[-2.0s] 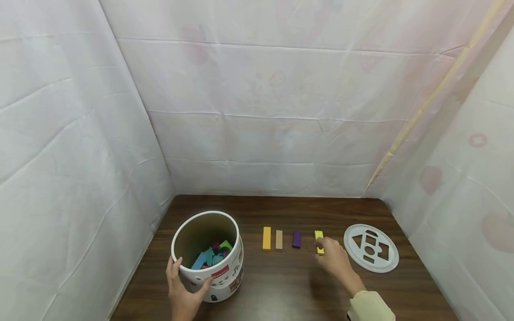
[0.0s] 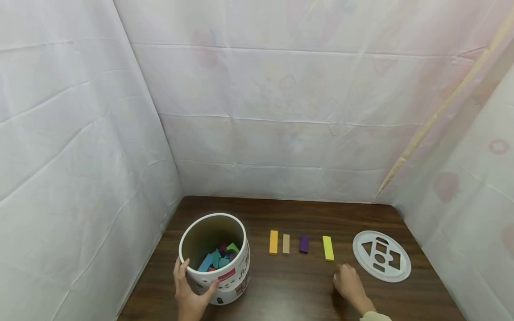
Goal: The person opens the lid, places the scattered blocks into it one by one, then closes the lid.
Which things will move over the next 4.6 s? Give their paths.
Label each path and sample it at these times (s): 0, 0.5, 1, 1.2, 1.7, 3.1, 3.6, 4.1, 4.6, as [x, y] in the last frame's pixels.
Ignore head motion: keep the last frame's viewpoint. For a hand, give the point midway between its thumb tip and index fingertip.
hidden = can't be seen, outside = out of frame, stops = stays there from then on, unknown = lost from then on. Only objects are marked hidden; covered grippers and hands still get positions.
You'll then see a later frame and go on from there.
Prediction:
round natural wood block: hidden [336, 277] [335, 275] [333, 271] [326, 261] [304, 244] [294, 242] [277, 239] [261, 239]
right hand: [338, 279] [339, 280] [336, 280] [334, 275] [326, 265] [300, 248] [290, 246] [272, 242] [256, 243]

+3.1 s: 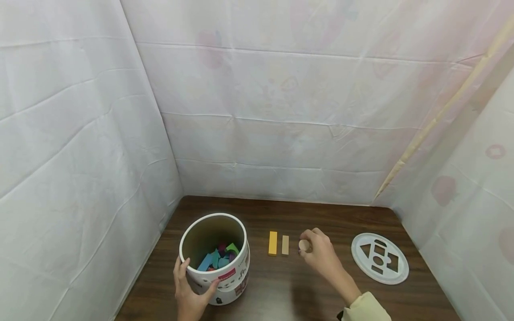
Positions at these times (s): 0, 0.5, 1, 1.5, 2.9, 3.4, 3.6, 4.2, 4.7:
round natural wood block: [304, 245] [294, 242] [278, 240] [263, 238] hidden hidden hidden hidden hidden
right hand: [300, 249] [290, 246] [272, 243] [256, 243] [233, 243] [240, 241] [243, 240] [256, 242] [261, 245]

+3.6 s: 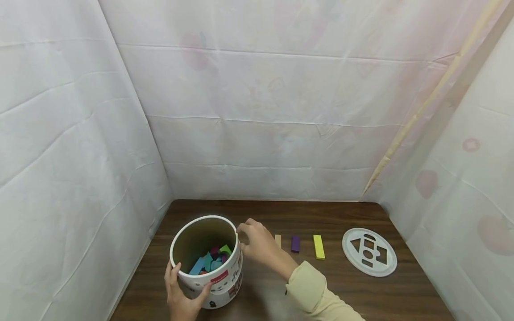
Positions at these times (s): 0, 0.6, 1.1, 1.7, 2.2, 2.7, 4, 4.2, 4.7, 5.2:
right hand: [236, 240] [248, 242] [254, 245] [256, 252] [259, 252] [260, 257] [265, 254] [264, 255] [266, 250] [268, 250]

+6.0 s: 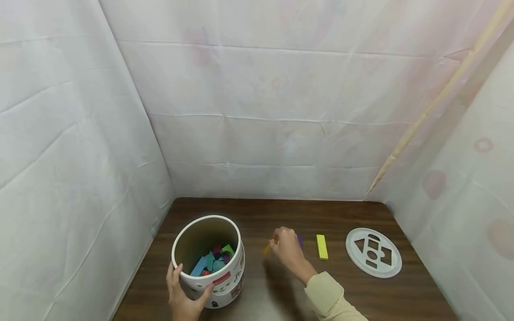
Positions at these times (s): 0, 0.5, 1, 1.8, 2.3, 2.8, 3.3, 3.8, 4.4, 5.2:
orange rectangular block: [269, 248] [269, 244] [268, 242] [258, 234] [244, 230] [227, 239] [225, 247] [226, 246] hidden hidden
right hand: [271, 244] [269, 240] [267, 238] [256, 230] [242, 227] [225, 234] [218, 241] [217, 247] [222, 247] [243, 240]

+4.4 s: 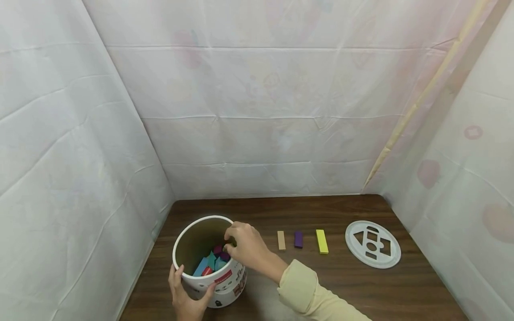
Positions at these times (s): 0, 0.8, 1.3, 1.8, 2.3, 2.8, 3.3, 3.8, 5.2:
right hand: [223, 245] [244, 238] [258, 238] [267, 241] [276, 244] [280, 248] [277, 252] [283, 251] [284, 244]

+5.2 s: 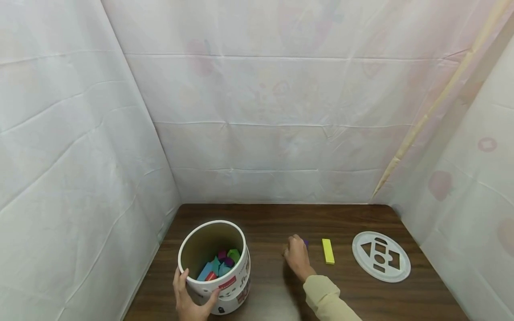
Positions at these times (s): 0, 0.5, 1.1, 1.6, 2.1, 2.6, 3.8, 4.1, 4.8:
rectangular natural wood block: [285, 251] [288, 247] [291, 242] [286, 238] [281, 236] [272, 233] [239, 235] [237, 239] hidden
right hand: [289, 251] [290, 249] [293, 245] [286, 240] [281, 235] [273, 231] [240, 233] [233, 238] [228, 245]

